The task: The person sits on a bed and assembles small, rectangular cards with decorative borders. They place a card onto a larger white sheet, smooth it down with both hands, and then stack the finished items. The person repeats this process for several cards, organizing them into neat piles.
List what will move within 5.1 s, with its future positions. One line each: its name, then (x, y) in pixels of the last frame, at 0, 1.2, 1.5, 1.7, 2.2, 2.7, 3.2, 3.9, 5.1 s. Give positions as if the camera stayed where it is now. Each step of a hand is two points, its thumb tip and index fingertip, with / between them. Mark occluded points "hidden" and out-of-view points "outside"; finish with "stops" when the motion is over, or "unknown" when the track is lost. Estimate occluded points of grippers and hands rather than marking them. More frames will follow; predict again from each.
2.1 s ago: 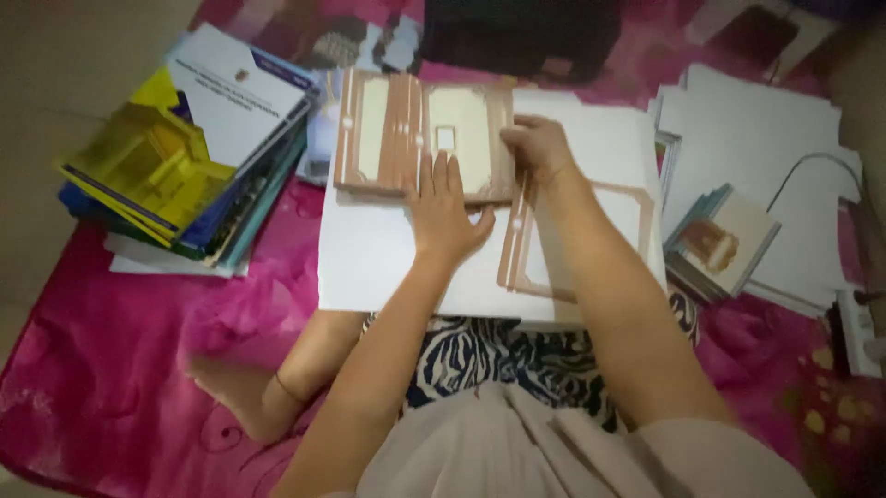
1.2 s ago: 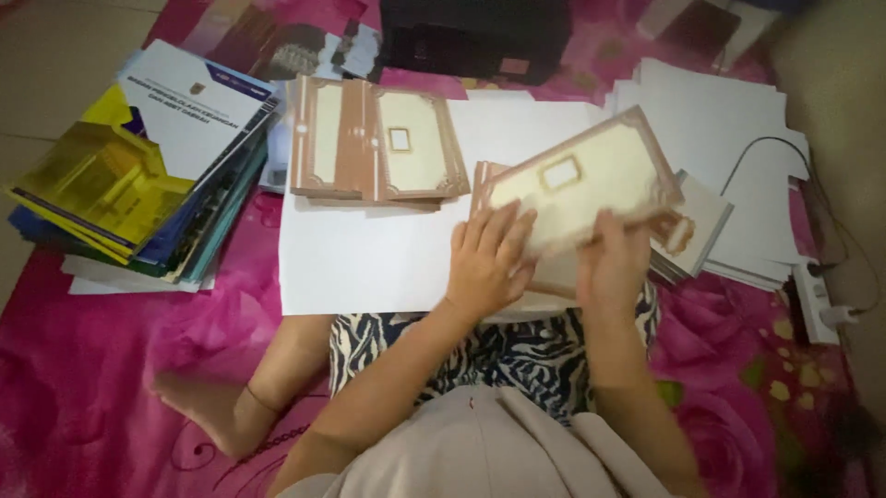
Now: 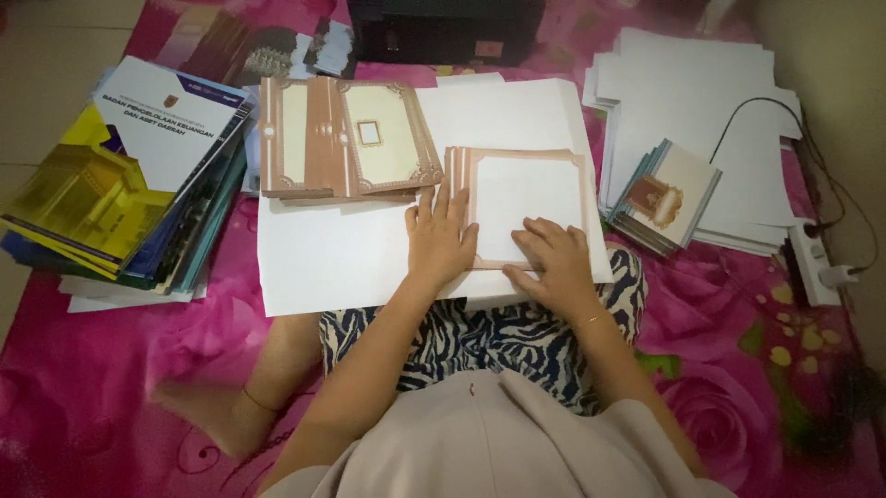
right hand: (504, 269)/(513, 234) (496, 244)/(510, 210) (496, 206)/(507, 178) (496, 185)/(507, 159) (496, 257)/(506, 224) (496, 215)/(507, 184) (499, 193)/(508, 165) (497, 209)/(510, 178) (492, 259)/(501, 226)

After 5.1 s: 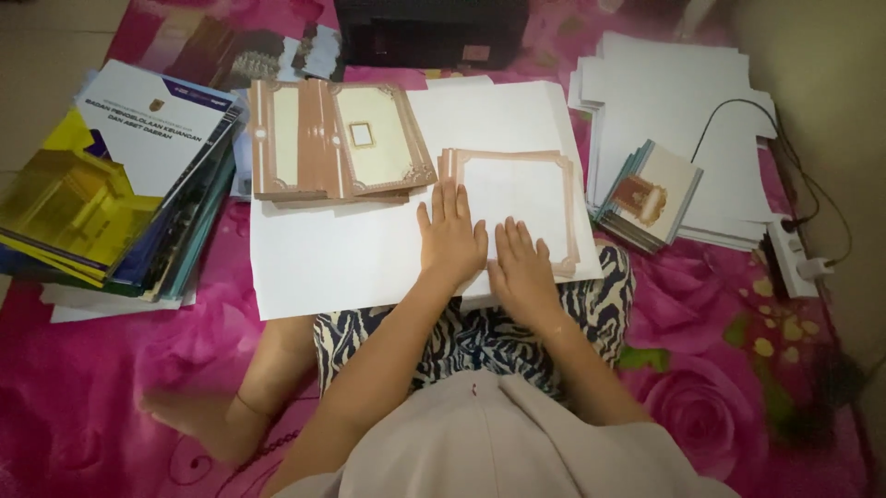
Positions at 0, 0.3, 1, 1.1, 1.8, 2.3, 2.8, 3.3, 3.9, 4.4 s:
right hand: (491, 259)/(499, 226) (496, 182)/(505, 154) (495, 192)/(503, 164) (495, 227)/(503, 194) (494, 250)/(501, 218) (503, 263)/(514, 232) (495, 253)/(503, 221) (492, 205)/(501, 176) (498, 193)/(505, 165) (499, 181)/(504, 153)

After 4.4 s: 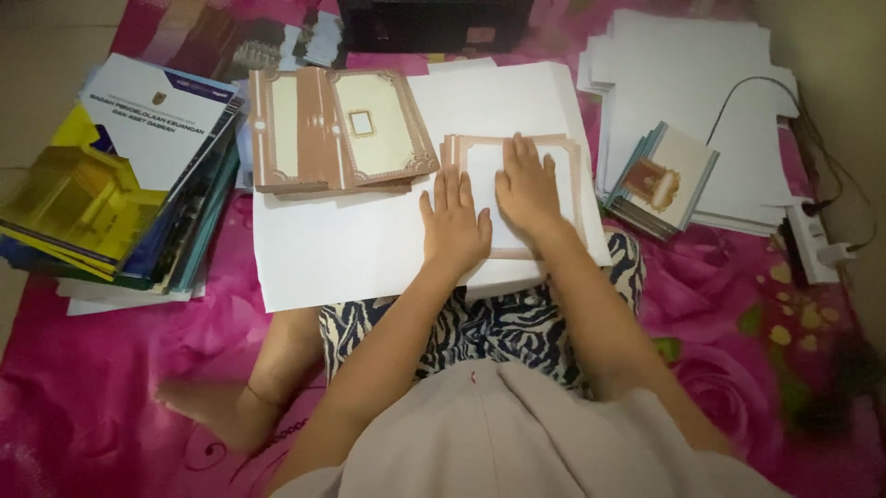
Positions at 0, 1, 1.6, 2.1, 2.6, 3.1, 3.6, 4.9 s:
left hand: (486, 211)/(463, 178) (488, 210)/(463, 176) (487, 211)/(464, 177) (486, 209)/(463, 176) (489, 207)/(462, 174) (488, 205)/(463, 171) (493, 214)/(472, 172) (530, 181)/(518, 145)
right hand: (502, 170)/(508, 141) (496, 205)/(508, 172) (497, 228)/(504, 195) (503, 257)/(509, 219) (499, 221)/(509, 187) (500, 160)/(510, 132) (560, 236)/(577, 205) (559, 201)/(559, 171)

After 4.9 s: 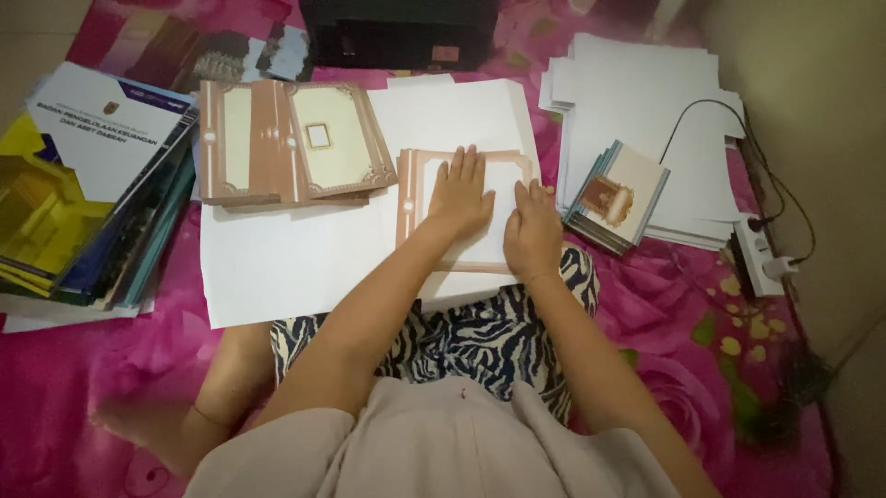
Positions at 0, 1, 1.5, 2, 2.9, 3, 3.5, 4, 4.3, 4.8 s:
left hand: (491, 192)/(480, 157) (493, 240)/(486, 203) (466, 280)/(458, 236) (492, 199)/(487, 164) (495, 259)/(489, 216) (493, 269)/(489, 230) (491, 265)/(484, 224) (496, 214)/(485, 173) (451, 281)/(428, 242) (492, 189)/(480, 155)

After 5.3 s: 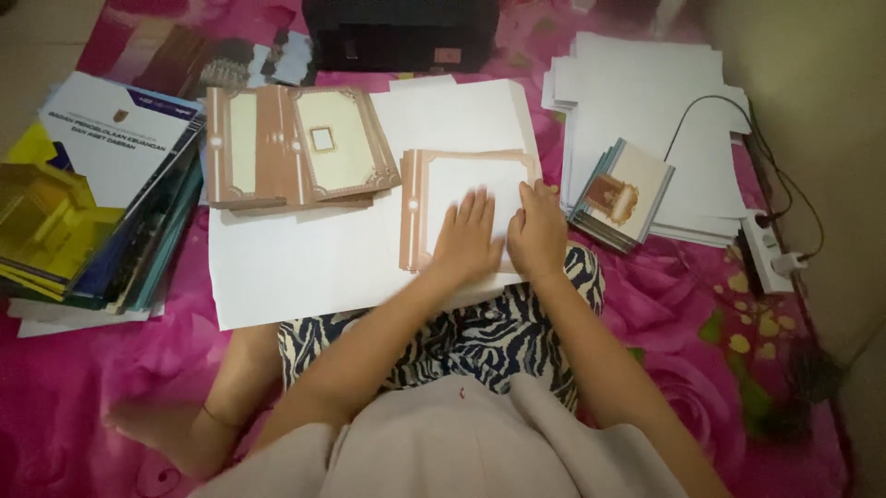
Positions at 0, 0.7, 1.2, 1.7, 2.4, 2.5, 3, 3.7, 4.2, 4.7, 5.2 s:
left hand: (502, 238)/(490, 197) (500, 190)/(485, 155) (502, 222)/(487, 182) (473, 287)/(459, 241) (502, 206)/(489, 165) (501, 246)/(491, 202) (505, 209)/(493, 171) (501, 249)/(495, 208) (500, 193)/(489, 158) (434, 287)/(423, 245) (387, 199)/(360, 164)

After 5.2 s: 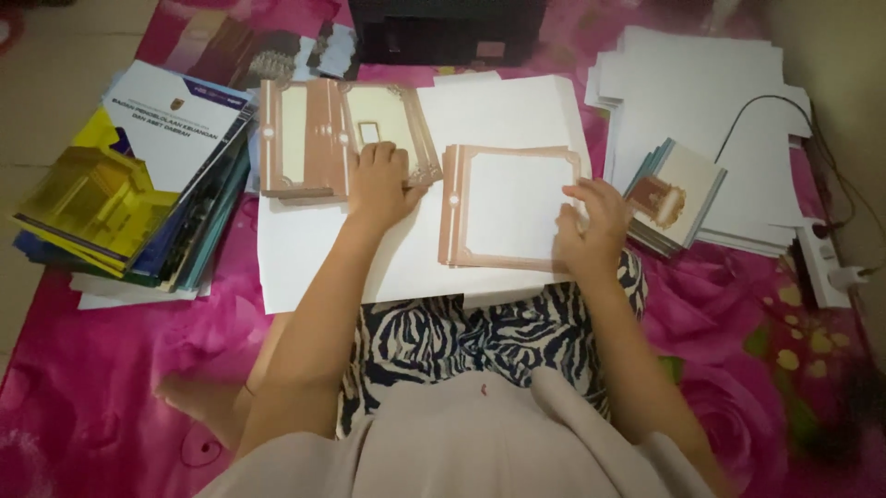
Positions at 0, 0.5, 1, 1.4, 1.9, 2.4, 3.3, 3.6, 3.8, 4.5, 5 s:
brown-bordered cream folding card: (386, 134) (382, 133) (369, 130) (369, 128) (368, 131) (365, 133) (401, 138) (401, 138) (401, 138) (362, 149) (359, 144)
brown-bordered cream folding card: hidden hidden hidden hidden hidden (433, 128) (592, 137) (552, 214) (543, 212) (530, 204) (525, 200)
brown-bordered cream folding card: hidden hidden hidden hidden hidden (410, 129) (462, 124) (462, 124) (462, 124) (420, 131) (418, 128)
left hand: (424, 192)/(399, 157) (404, 165)/(394, 161) (395, 184)/(377, 156) (382, 187)/(369, 151) (385, 186)/(369, 152) (402, 196)/(369, 157) (515, 227)/(491, 173) (511, 200)/(495, 186) (473, 203)/(467, 194) (444, 197)/(410, 171) (490, 227)/(469, 189)
right hand: (567, 204)/(564, 190) (443, 163)/(448, 138) (414, 168)/(420, 117) (409, 142)/(438, 124) (419, 162)/(424, 146) (440, 146)/(447, 130) (617, 181)/(625, 156) (542, 215)/(534, 201) (520, 239)/(528, 219) (517, 238)/(526, 215) (511, 205)/(517, 174)

